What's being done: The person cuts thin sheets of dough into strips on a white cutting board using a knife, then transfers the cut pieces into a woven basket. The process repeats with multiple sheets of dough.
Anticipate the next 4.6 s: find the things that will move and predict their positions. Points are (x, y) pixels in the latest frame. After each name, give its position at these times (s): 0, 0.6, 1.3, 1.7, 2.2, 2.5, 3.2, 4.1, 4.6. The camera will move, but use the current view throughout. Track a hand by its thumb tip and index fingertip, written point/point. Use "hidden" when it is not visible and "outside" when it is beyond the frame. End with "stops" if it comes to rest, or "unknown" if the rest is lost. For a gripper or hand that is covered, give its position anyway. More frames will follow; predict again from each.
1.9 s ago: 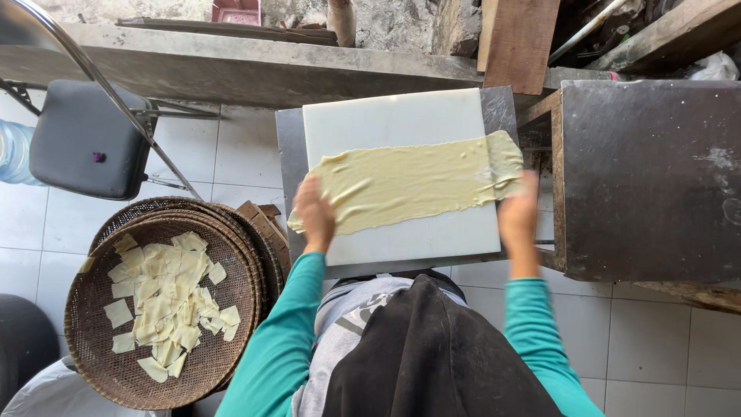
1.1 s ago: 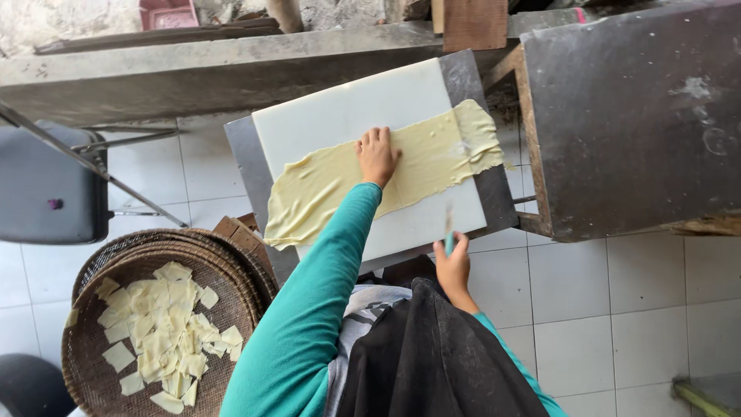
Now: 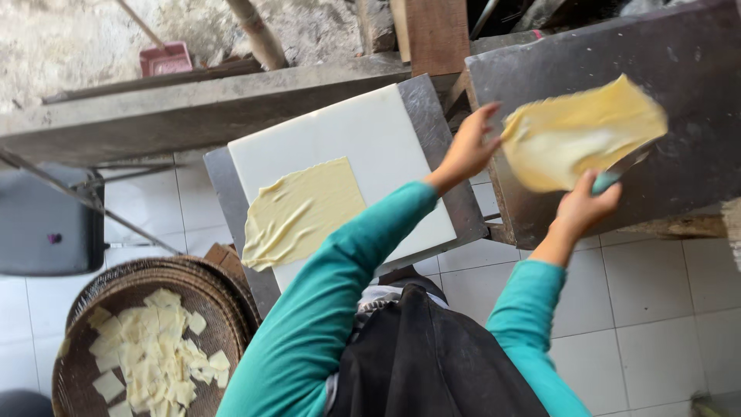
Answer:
knife with teal handle: (619, 169) (366, 174) (389, 156) (438, 157) (348, 164) (337, 139) (311, 148) (420, 156) (357, 197)
thin dough sheet with a rounded end: (303, 213) (306, 204) (321, 191) (360, 182) (357, 181) (357, 178) (348, 174) (360, 178) (360, 178)
thin dough sheet with a flour patch: (582, 137) (572, 153) stops
left hand: (498, 136)/(494, 107) (273, 232)/(250, 231) (275, 208)/(270, 207) (309, 201)/(295, 189) (331, 215)/(315, 199) (337, 222)/(341, 214) (327, 214)/(314, 198) (320, 208)/(316, 159) (325, 226)/(321, 179)
right hand: (593, 172)/(598, 169) (369, 192)/(383, 187) (390, 173)/(398, 169) (435, 177)/(442, 176) (368, 175)/(362, 163) (348, 154)/(345, 138) (331, 153)/(317, 144) (447, 159)/(421, 156) (391, 190)/(365, 194)

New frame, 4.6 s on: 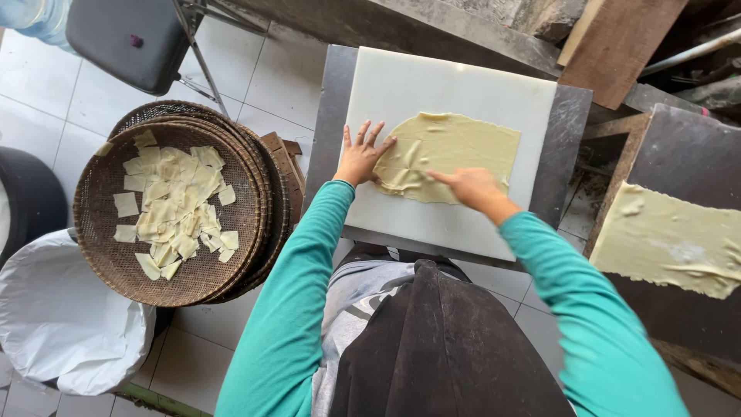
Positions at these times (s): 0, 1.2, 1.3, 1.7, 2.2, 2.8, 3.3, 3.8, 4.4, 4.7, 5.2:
knife with teal handle: (421, 173) (404, 227) (408, 223) (446, 132) (462, 171) (458, 236) (550, 194) (523, 200) (321, 87) (183, 108) (366, 134)
white cutting board: (446, 153) (446, 153) (446, 153) (446, 153) (446, 153) (446, 153) (433, 149) (425, 155) (246, 199) (190, 225) (276, 227)
thin dough sheet with a rounded end: (447, 159) (447, 159) (447, 159) (447, 159) (447, 159) (447, 159) (447, 159) (422, 171) (211, 212) (124, 255) hidden
left hand: (376, 185)/(395, 139) (405, 150)/(410, 126) (405, 150)/(409, 125) (430, 150)/(433, 124) (448, 156)/(449, 128) (457, 159)/(460, 131) (349, 177)/(324, 161) (326, 182)/(318, 188) (210, 302)/(221, 296) (190, 329)/(193, 327) (212, 322)/(224, 309)
right hand: (458, 182)/(431, 174) (396, 252)/(407, 229) (401, 248)/(412, 226) (440, 162)/(449, 143) (457, 197)/(467, 177) (449, 261)/(464, 238) (530, 199)/(544, 201) (499, 205)/(509, 207) (325, 122)/(328, 121) (197, 130)/(210, 133) (363, 171)/(364, 169)

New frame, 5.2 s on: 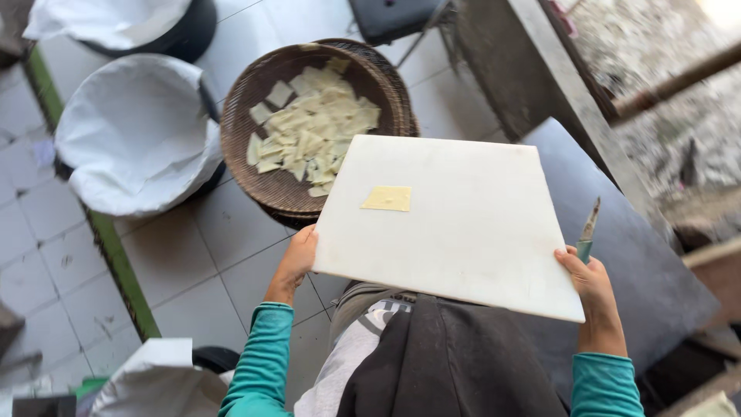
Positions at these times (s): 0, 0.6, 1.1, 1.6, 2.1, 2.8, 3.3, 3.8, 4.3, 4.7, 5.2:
knife with teal handle: (589, 229) (584, 362) (590, 366) outside (607, 277) (692, 323) (603, 355) (600, 377) (568, 214) (624, 294) (556, 232)
white cutting board: (447, 220) (538, 267) (563, 264) (563, 264) (563, 264) (563, 264) (580, 279) (596, 276) (629, 292) stops
thin dough sheet with a flour patch: outside outside outside outside (626, 360) (639, 280) (631, 274) stops
small square dough piece: (387, 198) (510, 230) (539, 234) (410, 102) hidden hidden hidden hidden hidden hidden hidden
left hand: (316, 232)/(328, 231) (446, 221)/(443, 207) (533, 226)/(531, 216) (441, 124)/(433, 108) (606, 266)/(605, 293) (609, 213)/(620, 198) (516, 215)/(522, 189) (491, 229)/(495, 197) (522, 230)/(572, 202) (524, 233)/(573, 208) (518, 237)/(571, 211)
right hand: (556, 249)/(550, 246) (563, 351)/(565, 354) (572, 370)/(586, 382) outside (596, 289)/(598, 290) (659, 313)/(656, 317) (579, 351)/(594, 366) (579, 371)/(593, 384) (590, 240)/(570, 216) (646, 329)/(628, 298) (574, 264)/(559, 238)

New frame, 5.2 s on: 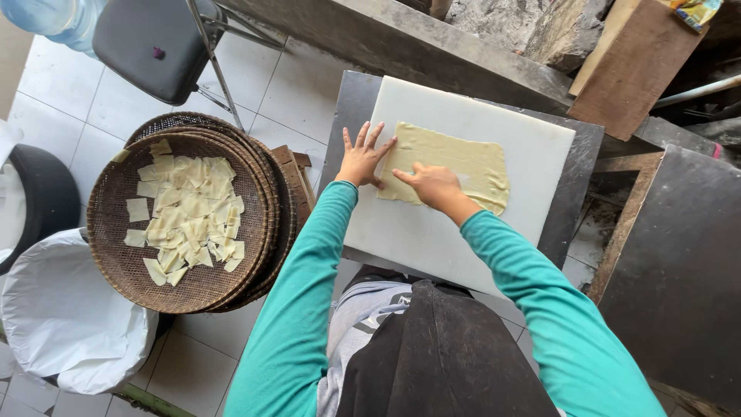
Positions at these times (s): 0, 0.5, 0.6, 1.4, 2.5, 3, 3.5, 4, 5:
knife with teal handle: (390, 170) (530, 219) (501, 180) (431, 180) (439, 246) (467, 184) (525, 239) (529, 246) (273, 156)
white cutting board: (457, 185) (457, 185) (457, 185) (457, 185) (457, 185) (457, 185) (434, 191) (426, 213) (211, 264)
thin dough sheet with a flour patch: (445, 169) (445, 169) (445, 169) (445, 169) (445, 169) (445, 169) (445, 169) (405, 200) hidden
left hand: (378, 192)/(395, 138) (384, 187)/(393, 138) (390, 171)/(395, 133) (405, 164)/(407, 137) (444, 178)/(448, 151) (460, 181)/(463, 155) (366, 185)/(344, 171) (325, 215)/(321, 223) (189, 347)/(201, 343)
right hand: (425, 182)/(396, 174) (544, 235)/(531, 212) (507, 215)/(502, 192) (423, 207)/(433, 185) (433, 274)/(445, 249) (454, 212)/(469, 192) (508, 250)/(517, 246) (511, 246)/(511, 243) (282, 182)/(296, 180)

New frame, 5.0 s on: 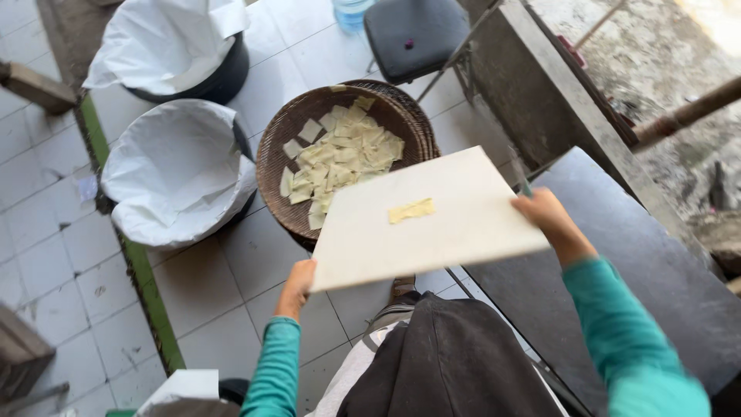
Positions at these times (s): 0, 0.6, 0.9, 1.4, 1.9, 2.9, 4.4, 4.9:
knife with teal handle: (521, 180) (649, 397) (643, 364) (610, 282) (521, 230) outside outside outside
white cutting board: (423, 218) (590, 289) (620, 281) stops
small wrinkled dough strip: (411, 211) (588, 297) (598, 293) (581, 263) hidden hidden hidden hidden
left hand: (315, 259)/(323, 263) (486, 243)/(477, 237) (565, 264)/(589, 249) (558, 259)/(559, 254) (427, 214)/(409, 196) outside outside outside
right hand: (511, 203)/(518, 208) (637, 376)/(639, 392) (634, 370)/(642, 374) (587, 284)/(596, 287) (509, 234)/(518, 233) outside outside outside

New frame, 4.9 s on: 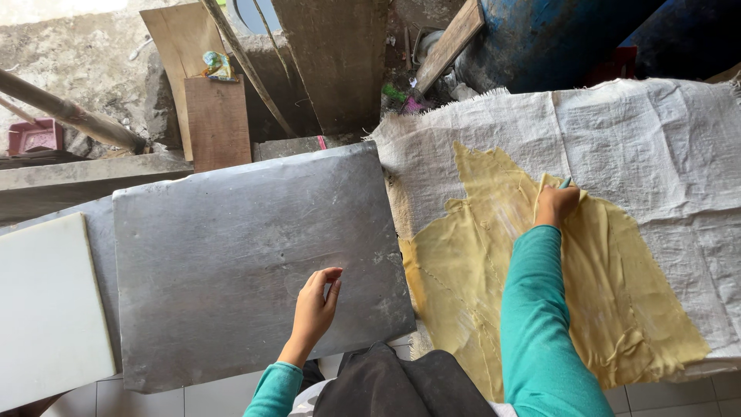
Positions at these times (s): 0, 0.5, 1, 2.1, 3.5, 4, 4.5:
knife with teal handle: (565, 183) (556, 178) (693, 377) (185, 380) (131, 248) (125, 227) (122, 220)
long wrinkled dough sheet: (588, 272) (580, 271) (611, 354) outside outside outside outside
left hand: (339, 280)/(339, 271) (358, 275)/(359, 264) (547, 370)/(586, 313) outside (27, 294)/(20, 302) (5, 305)/outside (8, 311)/(7, 307)
right hand: (548, 184)/(557, 187) (537, 187)/(552, 190) (641, 343)/(646, 356) (195, 337)/(185, 355) (125, 260)/(134, 266) (123, 245)/(132, 233) (126, 236)/(132, 230)

